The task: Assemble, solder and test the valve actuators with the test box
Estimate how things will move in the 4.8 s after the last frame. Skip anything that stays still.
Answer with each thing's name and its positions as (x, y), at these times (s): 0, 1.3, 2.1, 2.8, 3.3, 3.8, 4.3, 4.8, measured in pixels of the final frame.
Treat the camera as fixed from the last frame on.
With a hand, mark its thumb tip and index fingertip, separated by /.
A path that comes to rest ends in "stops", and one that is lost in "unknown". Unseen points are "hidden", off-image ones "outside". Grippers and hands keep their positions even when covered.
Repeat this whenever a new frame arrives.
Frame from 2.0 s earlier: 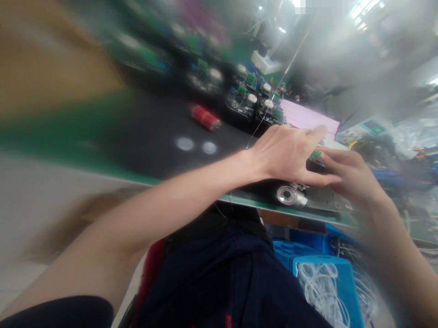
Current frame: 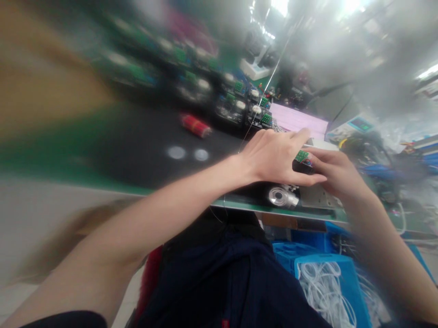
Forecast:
valve actuator with exposed circuit board: (293, 171) (273, 179) stops
left hand: (320, 176)/(304, 143) (259, 190)/(252, 167) (255, 189)/(248, 168) (257, 189)/(250, 169) (257, 189)/(250, 169) (254, 189)/(249, 169) stops

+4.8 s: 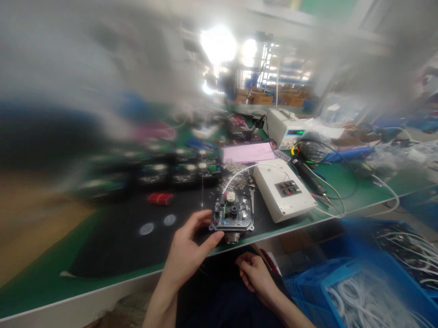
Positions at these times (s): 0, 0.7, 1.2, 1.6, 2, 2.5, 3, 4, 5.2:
right hand: (235, 258)/(236, 264) (236, 259)/(236, 264) (236, 258)/(236, 263) (235, 258)/(236, 263) (236, 258)/(236, 263) (233, 263)/(234, 269) (291, 164)/(290, 165) (280, 165)/(278, 167) (281, 165)/(278, 164)

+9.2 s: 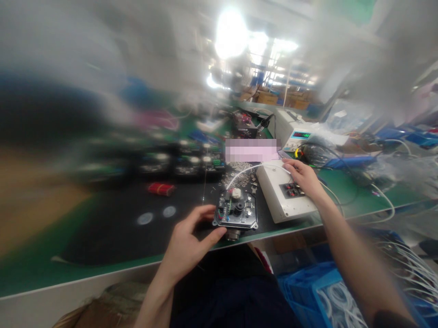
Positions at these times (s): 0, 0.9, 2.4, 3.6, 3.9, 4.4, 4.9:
valve actuator with exposed circuit board: (236, 210) (236, 210) (236, 210) (237, 212) (235, 199) (230, 191) (225, 191)
left hand: (221, 227)/(214, 210) (220, 227)/(214, 210) (220, 228)/(214, 210) (262, 236)/(204, 207) (243, 211)/(213, 184) (234, 204)/(212, 177) (243, 207)/(208, 181)

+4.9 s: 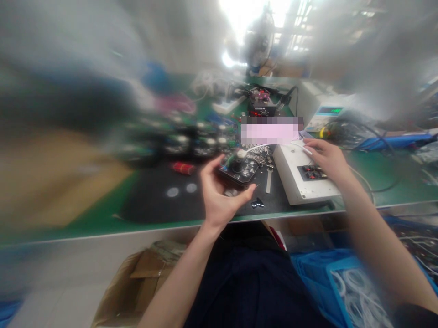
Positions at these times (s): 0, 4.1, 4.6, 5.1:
purple cloth: (174, 105) hidden (208, 263) (225, 244)

